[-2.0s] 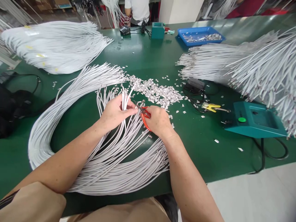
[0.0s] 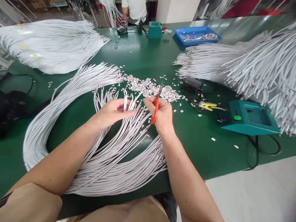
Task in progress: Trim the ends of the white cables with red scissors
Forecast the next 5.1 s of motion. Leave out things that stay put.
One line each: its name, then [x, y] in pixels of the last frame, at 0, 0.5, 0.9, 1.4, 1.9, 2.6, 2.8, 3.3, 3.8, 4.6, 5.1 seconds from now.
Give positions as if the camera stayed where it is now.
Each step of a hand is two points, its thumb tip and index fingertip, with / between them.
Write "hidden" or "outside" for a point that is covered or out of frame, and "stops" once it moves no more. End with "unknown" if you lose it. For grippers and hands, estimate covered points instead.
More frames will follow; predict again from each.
red-handled scissors: [156, 105] [155, 106] [156, 106] [148, 112] [143, 112] [143, 112] [154, 108] [150, 108] [154, 107] [159, 104] [161, 104]
left hand: [136, 112]/[136, 106] [138, 109]/[138, 108] [137, 107]/[135, 108] [137, 107]/[132, 103] [136, 107]/[131, 103] [134, 104]/[127, 105] [135, 105]/[128, 106] [140, 112]/[131, 108] [137, 109]/[130, 107] [136, 106]/[137, 104] [141, 113]/[137, 109]
right hand: [145, 100]/[144, 102] [141, 102]/[140, 103] [143, 101]/[140, 101] [138, 106]/[142, 111] [141, 111]/[146, 117] [140, 111]/[145, 116] [143, 104]/[141, 105] [139, 106]/[138, 107] [140, 104]/[139, 104] [148, 98]/[148, 98] [146, 98]/[146, 102]

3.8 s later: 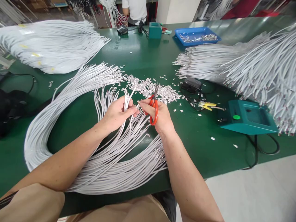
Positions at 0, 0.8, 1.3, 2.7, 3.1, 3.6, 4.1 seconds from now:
red-handled scissors: [154, 106] [159, 103] [162, 103] [145, 111] [155, 105] stops
small bunch of white cables: [126, 107] [128, 105] [132, 110] [125, 108] [128, 109] stops
left hand: [137, 108]/[130, 106] [137, 105]/[137, 104] [142, 112]/[138, 108] [135, 104]/[135, 106] [138, 109]/[138, 110] stops
right hand: [140, 103]/[139, 103] [149, 98]/[148, 98] [146, 98]/[146, 101] [144, 110]/[145, 114] [141, 105]/[140, 104] stops

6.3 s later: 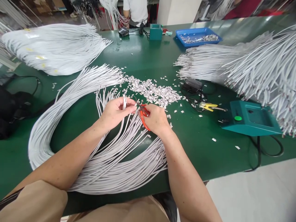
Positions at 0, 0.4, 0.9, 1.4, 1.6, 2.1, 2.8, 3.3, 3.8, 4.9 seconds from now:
red-handled scissors: [143, 112] [144, 112] [154, 106] [153, 105] [160, 104] [159, 104] [150, 110] [143, 113] [143, 113] [151, 107]
left hand: [136, 107]/[135, 105] [136, 106]/[136, 106] [139, 108]/[139, 109] [140, 110]/[137, 108] [139, 109]/[133, 106] [136, 112]/[137, 106] [136, 109]/[124, 108] [133, 108]/[124, 109] [133, 108]/[124, 109] [139, 112]/[127, 110]
right hand: [142, 112]/[146, 117] [144, 112]/[146, 118] [141, 105]/[140, 103] [139, 103]/[142, 108] [145, 98]/[148, 108] [147, 100]/[147, 101] [140, 106]/[141, 110] [143, 112]/[146, 118] [143, 113]/[145, 119] [139, 105]/[141, 110]

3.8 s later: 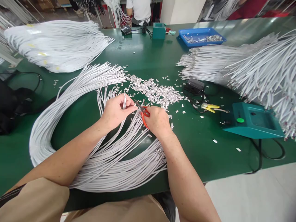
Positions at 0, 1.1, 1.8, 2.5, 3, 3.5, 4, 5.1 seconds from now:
red-handled scissors: [144, 113] [153, 107] [156, 107] [154, 107] [155, 107] [152, 107] [145, 112] [143, 112]
left hand: [135, 108]/[125, 108] [140, 112]/[128, 109] [139, 111]/[128, 110] [139, 111]/[128, 109] [139, 111]/[128, 110] [138, 110]/[127, 109] [137, 107]/[125, 106] [138, 108]/[137, 101]
right hand: [144, 112]/[146, 119] [140, 105]/[143, 109] [143, 104]/[141, 102] [143, 105]/[140, 106] [142, 106]/[139, 104] [142, 107]/[141, 108] [140, 109]/[142, 112] [143, 110]/[145, 115]

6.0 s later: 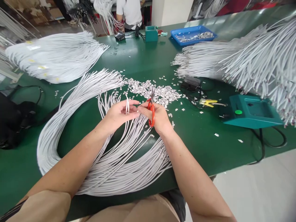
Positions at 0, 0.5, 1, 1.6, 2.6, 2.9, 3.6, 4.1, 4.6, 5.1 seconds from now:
red-handled scissors: [151, 108] [152, 108] [152, 109] [143, 113] [155, 107] [154, 107] [153, 107] stops
small bunch of white cables: [128, 110] [135, 111] [127, 111] [124, 111] [127, 111] [129, 112] [129, 111] [129, 111] [133, 113] [136, 116]
left hand: [140, 112]/[139, 103] [143, 115]/[140, 111] [140, 113]/[129, 112] [138, 110]/[134, 108] [136, 107]/[137, 108] [140, 111]/[139, 114] [140, 111]/[137, 108] [141, 112]/[135, 110] [143, 115]/[143, 112] [142, 112]/[141, 107]
right hand: [139, 108]/[140, 108] [139, 105]/[139, 106] [137, 107]/[139, 109] [141, 113]/[145, 118] [144, 107]/[143, 108] [141, 107]/[140, 108] [140, 106]/[142, 108] [142, 102]/[142, 108] [142, 103]/[140, 105] [140, 105]/[142, 108]

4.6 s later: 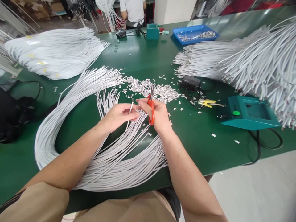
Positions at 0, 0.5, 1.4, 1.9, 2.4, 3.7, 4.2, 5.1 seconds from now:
red-handled scissors: [151, 105] [149, 106] [142, 110] [154, 105] [153, 105] [148, 111] [152, 106] [151, 106]
small bunch of white cables: [130, 110] [133, 113] [128, 113] [132, 112] [133, 113] [129, 115] [130, 116] [132, 116]
left hand: [140, 113]/[141, 110] [139, 109]/[139, 105] [134, 106]/[134, 105] [135, 106]/[138, 109] [138, 107]/[139, 109] [135, 105]/[137, 106] [139, 109]/[135, 117] [138, 109]/[136, 114]
right hand: [140, 101]/[138, 103] [137, 103]/[139, 106] [143, 110]/[145, 114] [141, 104]/[139, 103] [140, 103]/[138, 104] [143, 108]/[143, 110] [139, 104]/[138, 108] [140, 104]/[139, 107]

